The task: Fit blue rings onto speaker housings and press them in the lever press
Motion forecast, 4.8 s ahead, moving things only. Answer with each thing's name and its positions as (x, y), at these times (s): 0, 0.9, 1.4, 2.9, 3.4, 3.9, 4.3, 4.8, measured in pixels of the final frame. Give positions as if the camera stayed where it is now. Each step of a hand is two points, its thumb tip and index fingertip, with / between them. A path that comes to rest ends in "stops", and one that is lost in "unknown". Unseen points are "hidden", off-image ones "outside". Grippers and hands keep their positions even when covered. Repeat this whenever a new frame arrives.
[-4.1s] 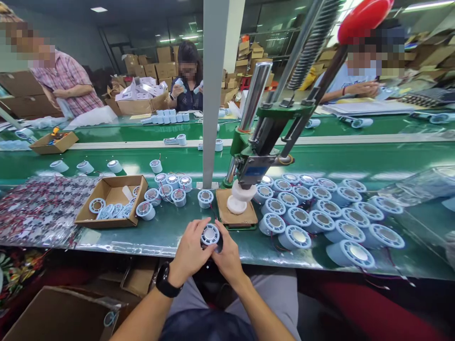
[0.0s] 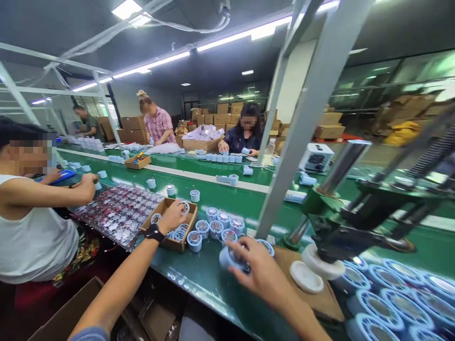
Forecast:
blue speaker housing: (232, 257) (256, 303) (256, 307) (311, 273) (310, 276) (318, 282) (228, 267) hidden
blue slotted ring: (183, 207) (260, 299) (261, 302) hidden hidden (320, 279) (230, 264) hidden
left hand: (184, 216)/(186, 216) (255, 312)/(258, 277) (254, 316)/(262, 282) (339, 296)/(315, 256) (338, 308)/(293, 242) (339, 312)/(313, 264) (233, 278)/(229, 257) (180, 225)/(185, 217)
right hand: (233, 261)/(225, 240) (259, 315)/(260, 285) (256, 310)/(266, 286) unknown

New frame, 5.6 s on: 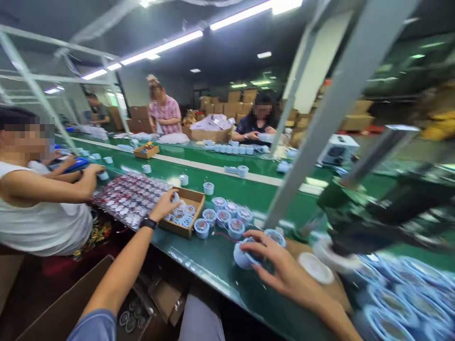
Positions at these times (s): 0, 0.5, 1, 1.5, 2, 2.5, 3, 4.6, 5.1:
blue speaker housing: (247, 253) (296, 310) (307, 316) (290, 308) (295, 307) (290, 305) (305, 260) (229, 264) (229, 256)
blue slotted ring: (175, 198) (226, 264) (228, 263) (260, 278) (301, 305) (294, 303) (308, 259) (231, 261) (230, 253)
left hand: (180, 204)/(179, 194) (219, 265)/(221, 253) (224, 273)/(228, 250) (253, 284)/(251, 249) (284, 311)/(310, 283) (291, 319)/(292, 281) (314, 276)/(308, 250) (235, 274)/(230, 250) (207, 241)/(215, 227)
right hand: (257, 261)/(240, 247) (299, 327)/(283, 309) (297, 314)/(306, 290) (288, 318)/(294, 290) (288, 320)/(301, 285) (291, 325)/(294, 285) outside unknown

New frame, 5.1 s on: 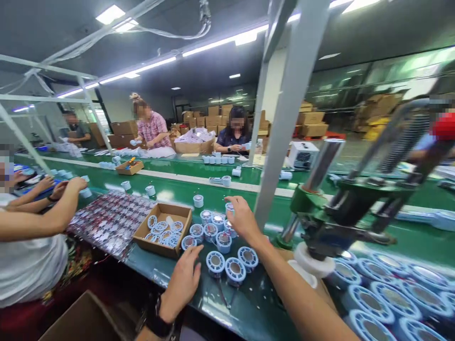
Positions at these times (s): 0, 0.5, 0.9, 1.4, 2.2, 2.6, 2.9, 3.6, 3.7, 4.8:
blue speaker housing: (215, 275) (215, 267) (215, 261) stops
blue speaker housing: (230, 208) (232, 205) (283, 324) outside (307, 338) (285, 327) (281, 325) (285, 329) (283, 327) (303, 272)
blue slotted ring: (216, 272) (215, 264) (215, 258) stops
blue slotted ring: hidden (161, 226) (197, 262) outside (286, 336) (290, 321) (290, 322) (292, 325) (290, 322) hidden
left hand: (192, 261)/(201, 244) (167, 223)/(161, 226) (192, 254)/(195, 251) (270, 332)/(278, 324) (281, 319)/(285, 320) (286, 308)/(294, 308) outside/(288, 303) outside/(293, 307) outside/(290, 307) (233, 212)/(233, 202)
right hand: (230, 212)/(224, 201) (227, 205)/(228, 198) (299, 340)/(265, 311) outside/(323, 340) outside/(303, 318) outside/(287, 301) outside/(291, 301) outside/(292, 302) outside/(289, 302) unknown

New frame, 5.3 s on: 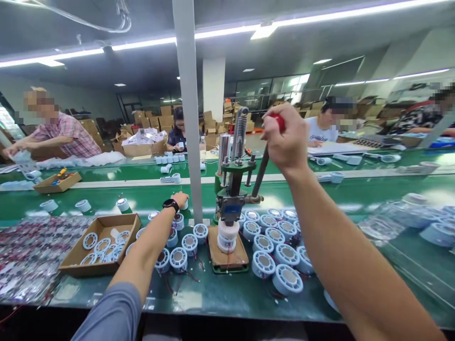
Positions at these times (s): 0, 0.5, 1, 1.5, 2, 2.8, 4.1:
blue speaker housing: (227, 240) (227, 240) (228, 241) (196, 258) hidden hidden (195, 249)
blue speaker housing: (183, 202) (140, 277) (144, 268) stops
blue speaker housing: hidden (177, 221) (177, 221) (177, 221) (176, 221) (179, 225) (216, 289)
blue slotted ring: hidden (220, 231) (225, 238) (195, 255) hidden hidden (194, 247)
blue slotted ring: hidden hidden hidden (88, 222) (191, 291) (188, 286) (217, 285)
left hand: (192, 199)/(189, 197) (146, 270)/(134, 271) (98, 236)/(93, 231) (85, 224)/(85, 222) (188, 307)/(193, 293) (188, 298)/(188, 285) (217, 295)/(216, 262)
right hand: (268, 115)/(262, 119) (256, 171)/(267, 140) (221, 237)/(246, 224) (198, 268)/(189, 254) (173, 240)/(170, 227) (170, 234)/(176, 214) (219, 301)/(222, 269)

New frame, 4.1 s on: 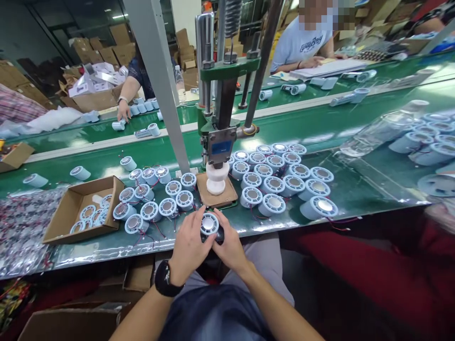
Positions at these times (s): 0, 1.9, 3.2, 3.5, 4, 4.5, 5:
press lever with red knob: hidden (367, 139) outside stops
blue speaker housing: (168, 207) (168, 207) (168, 207) (168, 207) (168, 207) (150, 215) (171, 190)
blue speaker housing: (185, 200) (185, 200) (185, 200) (185, 200) (188, 206) (187, 210) (220, 217)
blue speaker housing: (209, 226) (210, 179) hidden (184, 217) (186, 221) (186, 225) (209, 233)
blue slotted ring: (167, 206) (167, 206) (167, 206) (167, 206) (167, 206) (149, 212) (170, 187)
blue slotted ring: (184, 198) (184, 198) (184, 198) (184, 198) (188, 204) (188, 207) (227, 216)
blue slotted ring: (209, 224) hidden hidden (184, 216) (185, 220) (185, 226) (213, 237)
left hand: (210, 231)/(207, 206) (223, 184)/(211, 166) unknown
right hand: (212, 234)/(212, 210) (359, 133)/(310, 114) unknown

